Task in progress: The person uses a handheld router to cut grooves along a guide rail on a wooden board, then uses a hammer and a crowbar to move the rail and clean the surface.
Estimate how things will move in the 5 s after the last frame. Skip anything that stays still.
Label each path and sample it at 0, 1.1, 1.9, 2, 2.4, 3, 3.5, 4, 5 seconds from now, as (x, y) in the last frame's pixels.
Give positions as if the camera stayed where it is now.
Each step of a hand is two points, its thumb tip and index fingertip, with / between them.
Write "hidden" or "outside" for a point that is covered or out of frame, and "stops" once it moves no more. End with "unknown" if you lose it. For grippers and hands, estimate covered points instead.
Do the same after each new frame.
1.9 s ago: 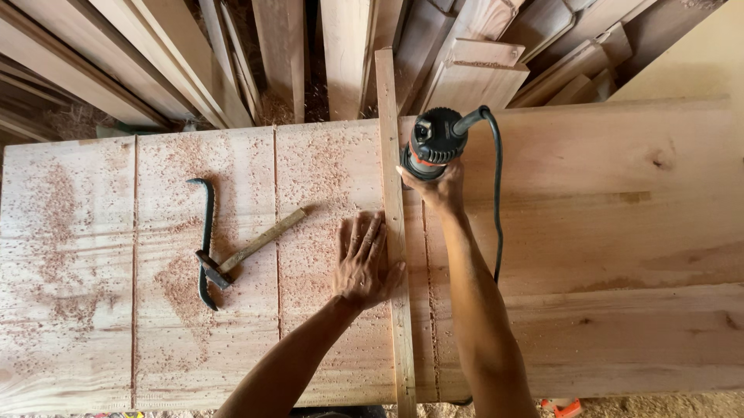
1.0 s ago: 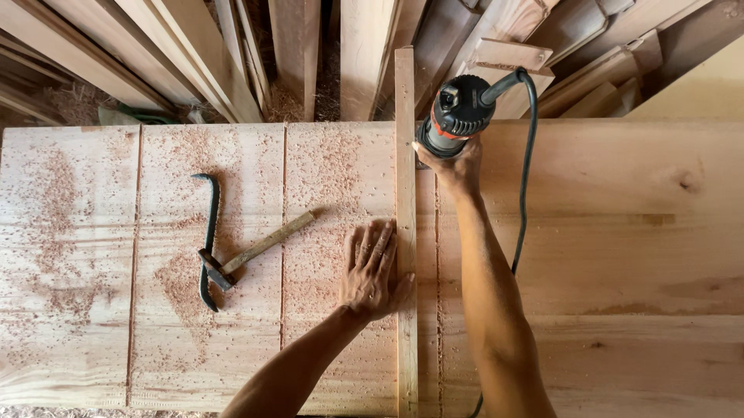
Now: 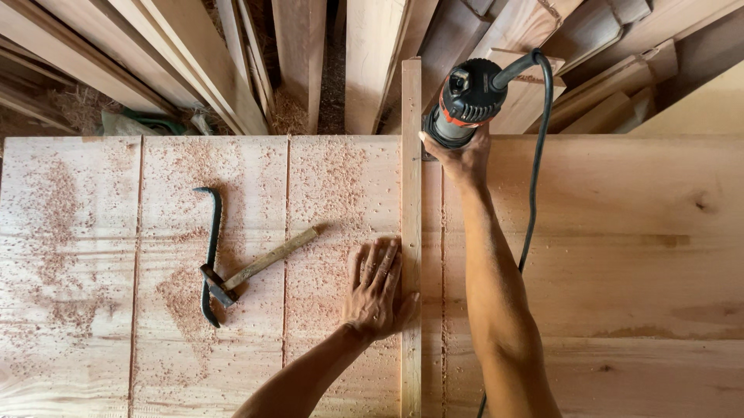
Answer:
corded handheld router with red band: (464, 104) (524, 301) outside outside outside outside outside (651, 291) (661, 286)
left hand: (415, 294)/(397, 247) (412, 293)/(401, 256) outside outside outside outside (359, 308)/(314, 279) (375, 298)/(335, 259) (392, 301)/(349, 263)
right hand: (424, 138)/(457, 105) (488, 319)/(528, 301) outside outside outside outside outside (650, 336)/(709, 337) (616, 399)/(675, 416)

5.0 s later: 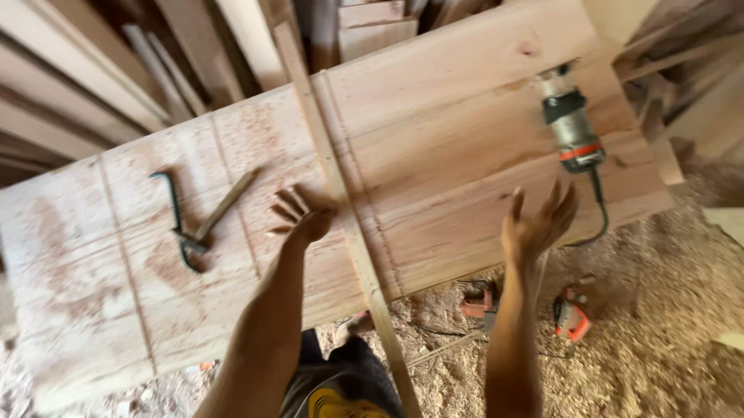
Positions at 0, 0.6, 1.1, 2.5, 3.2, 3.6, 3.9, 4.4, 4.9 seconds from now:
dark blue crowbar: (178, 218) (178, 218) (175, 211) (307, 85) (307, 84) (311, 93) (316, 119) (314, 129) (307, 145)
left hand: (336, 203)/(295, 189) (273, 208)/(271, 206) (175, 212)/(174, 223) (340, 239)/(328, 203) (338, 234)/(332, 202) (337, 233)/(334, 201) (335, 234)/(332, 203) (335, 233)/(329, 201) (315, 230)/(308, 201)
right hand: (514, 192)/(555, 181) (386, 291)/(399, 274) (318, 284)/(328, 266) (306, 76)/(312, 77) (306, 73)/(309, 74) (307, 86)/(313, 94) (313, 122)/(316, 123) (308, 131)/(311, 125) (306, 149)/(309, 150)

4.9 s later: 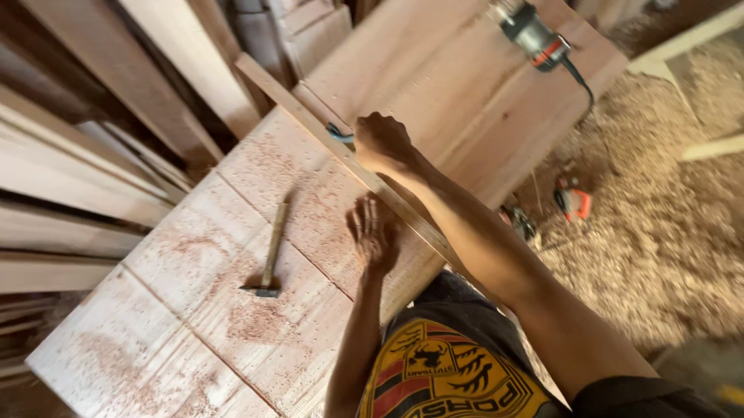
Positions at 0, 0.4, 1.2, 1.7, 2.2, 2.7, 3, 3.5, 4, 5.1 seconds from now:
long wooden guide strip: (389, 197) (389, 197) (389, 197) (389, 197) (389, 197) (389, 197) (389, 197) (387, 209) (388, 211) (456, 151)
dark blue crowbar: (360, 142) (509, 277) (543, 336) (531, 320) (525, 322) (501, 300) (379, 302) (342, 302) stops
left hand: (395, 220)/(374, 197) (402, 228)/(373, 205) (405, 209)/(361, 167) (403, 209)/(358, 166) (395, 213)/(349, 170) (384, 201)/(342, 159) (366, 192)/(345, 172) (355, 181)/(342, 191) (358, 160)/(343, 173) (412, 152)/(405, 148)
right hand: (369, 144)/(371, 144) (507, 282)/(509, 285) (533, 342)/(542, 353) (534, 346)/(548, 365) (531, 350)/(540, 360) (498, 330)/(503, 329) (379, 311)/(388, 310) (472, 269)/(479, 267) (477, 293)/(483, 300) (534, 237)/(531, 243)

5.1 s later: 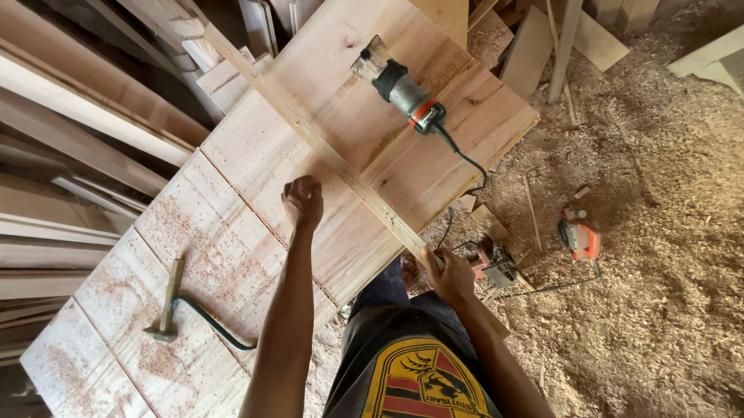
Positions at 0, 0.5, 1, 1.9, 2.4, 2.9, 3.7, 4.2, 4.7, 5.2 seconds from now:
long wooden guide strip: (352, 180) (354, 196) (360, 193) (364, 188) (363, 185) (360, 178) (354, 188) (354, 188) (354, 188) (351, 227)
wooden-handled hammer: (170, 301) (170, 301) (170, 301) (170, 301) (170, 301) (170, 301) (186, 291) (153, 277) (396, 295) (464, 317)
left hand: (317, 184)/(313, 181) (309, 152)/(276, 145) (322, 147)/(282, 144) (325, 147)/(287, 145) (331, 147)/(294, 139) (334, 145)/(298, 138) (198, 289)/(186, 290) (189, 271)/(183, 271) (415, 323)/(420, 312) (329, 183)/(291, 176)
right hand: (427, 254)/(433, 259) (432, 267)/(438, 265) (434, 262)/(439, 257) (438, 264)/(442, 256) (436, 263)/(439, 259) (436, 260)/(440, 257) (476, 246)/(480, 240) (442, 244)/(440, 237) (417, 349)/(425, 312) (457, 319)/(469, 326)

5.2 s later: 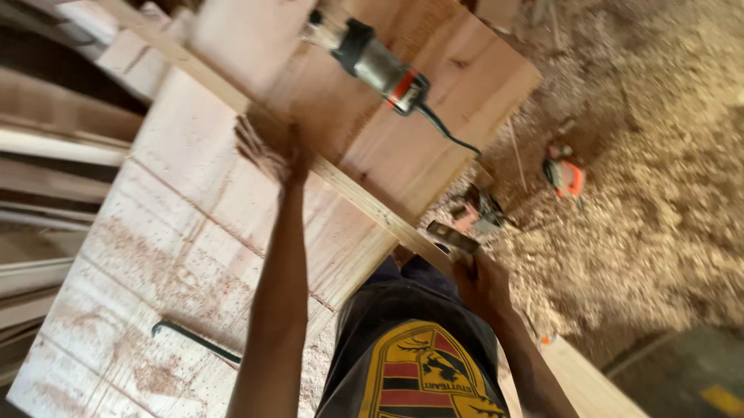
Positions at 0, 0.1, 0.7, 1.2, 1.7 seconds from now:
wooden-handled hammer: (465, 258) (456, 250) (457, 231) (447, 256) (437, 245)
left hand: (292, 119)/(243, 115) (294, 114)/(252, 110) stops
right hand: (453, 257)/(466, 262) (450, 257)/(460, 256) (457, 243)/(468, 235) (436, 246)/(452, 244) (439, 232)/(447, 234)

